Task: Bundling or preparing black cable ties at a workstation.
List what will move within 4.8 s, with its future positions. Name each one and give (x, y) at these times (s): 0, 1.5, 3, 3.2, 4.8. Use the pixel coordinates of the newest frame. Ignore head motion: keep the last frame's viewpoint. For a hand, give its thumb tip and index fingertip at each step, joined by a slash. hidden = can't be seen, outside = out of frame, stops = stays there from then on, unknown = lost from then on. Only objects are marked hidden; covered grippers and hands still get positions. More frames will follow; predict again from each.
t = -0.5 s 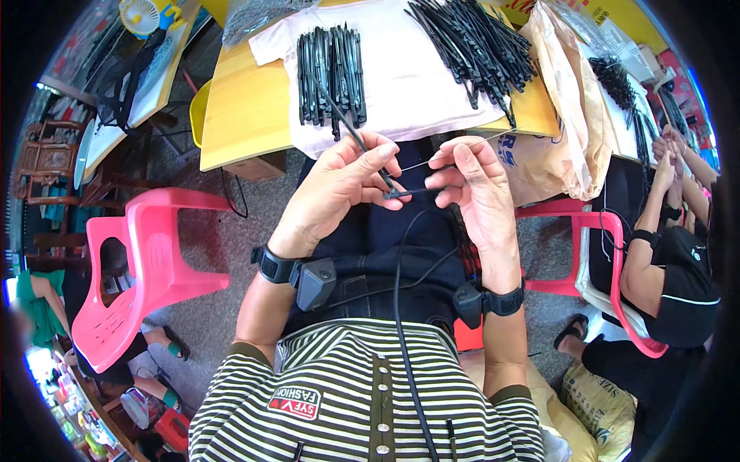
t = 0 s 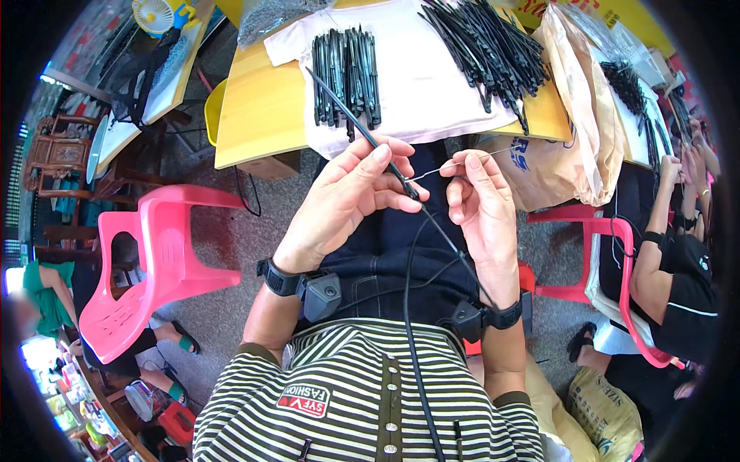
thin metal wire: (460, 163) (468, 147) hidden hidden (439, 160)
left hand: (382, 146)/(406, 155) (396, 151)/(416, 171) (394, 150)/(414, 168) stops

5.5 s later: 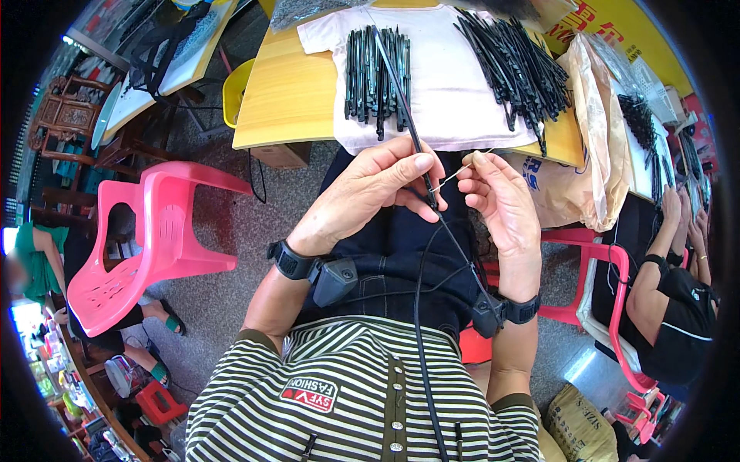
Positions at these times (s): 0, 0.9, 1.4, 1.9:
black jointed plastic rib: (432, 199) (419, 182) (413, 172) (399, 146)
thin metal wire: (462, 170) (477, 150) (485, 160) (488, 212)
left hand: (427, 154)/(440, 174) (402, 131)/(422, 155) (414, 156)/(419, 156) (390, 120)/(396, 120)
right hand: (483, 157)/(467, 160) (495, 147)/(483, 145) (510, 164)/(494, 154) (499, 250)/(491, 183)

